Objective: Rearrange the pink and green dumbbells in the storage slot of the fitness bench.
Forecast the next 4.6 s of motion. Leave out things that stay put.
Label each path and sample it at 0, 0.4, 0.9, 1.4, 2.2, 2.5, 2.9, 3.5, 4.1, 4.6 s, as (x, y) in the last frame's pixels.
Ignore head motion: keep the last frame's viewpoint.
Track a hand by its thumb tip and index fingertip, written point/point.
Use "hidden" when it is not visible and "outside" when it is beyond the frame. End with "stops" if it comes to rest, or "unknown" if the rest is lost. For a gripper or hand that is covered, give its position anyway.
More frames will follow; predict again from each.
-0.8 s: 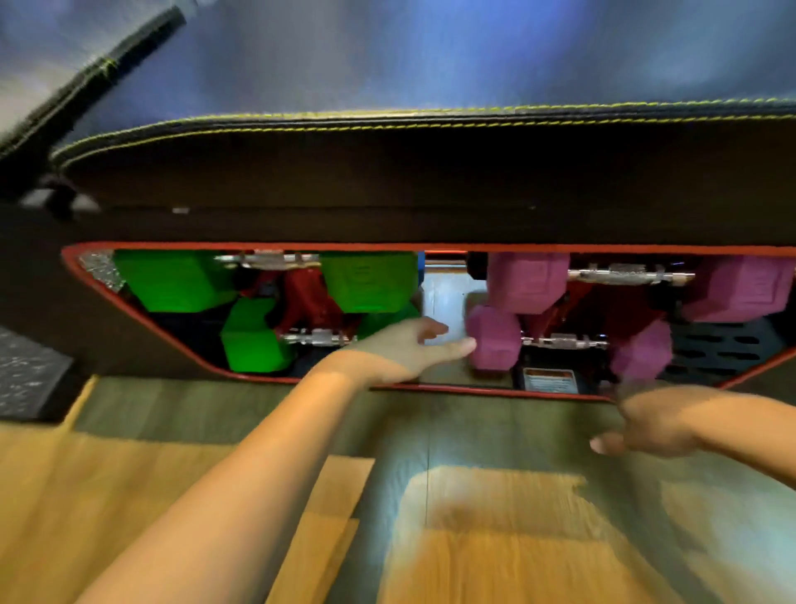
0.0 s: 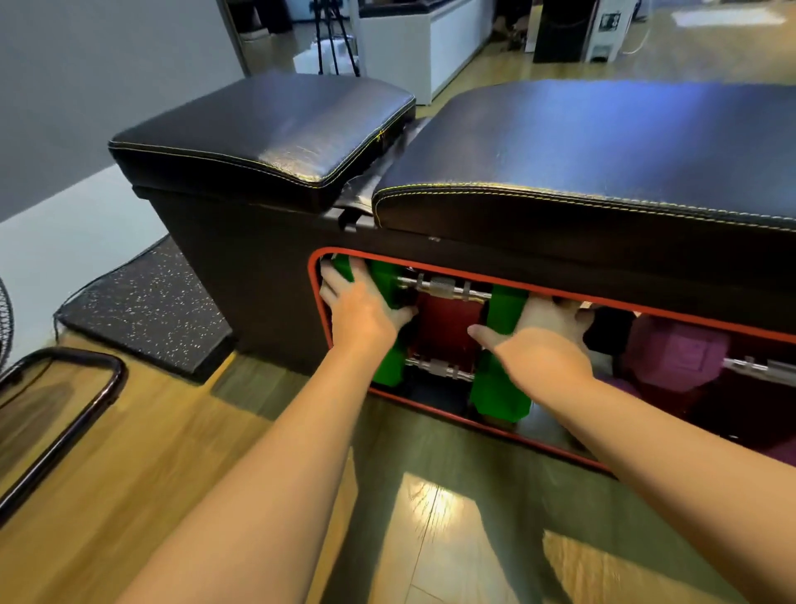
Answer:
pink dumbbell: (774, 371) (774, 371) (774, 371) (774, 371) (774, 371) (774, 371) (774, 371) (774, 371) (744, 373) (746, 374)
left hand: (414, 307)/(346, 256) (413, 303)/(345, 248) (412, 305)/(345, 246) (417, 330)/(357, 277) (386, 366)/(379, 323) (386, 367)/(380, 326) (382, 367)/(379, 327) (669, 430)/(621, 398) (722, 390)/(666, 381) (733, 392)/(673, 387)
right hand: (469, 325)/(511, 354) (484, 321)/(526, 353) (487, 323)/(526, 332) (493, 351)/(559, 311) (510, 402)/(500, 359) (519, 394)/(501, 357) (519, 403)/(500, 357) (701, 437)/(691, 438) outside outside

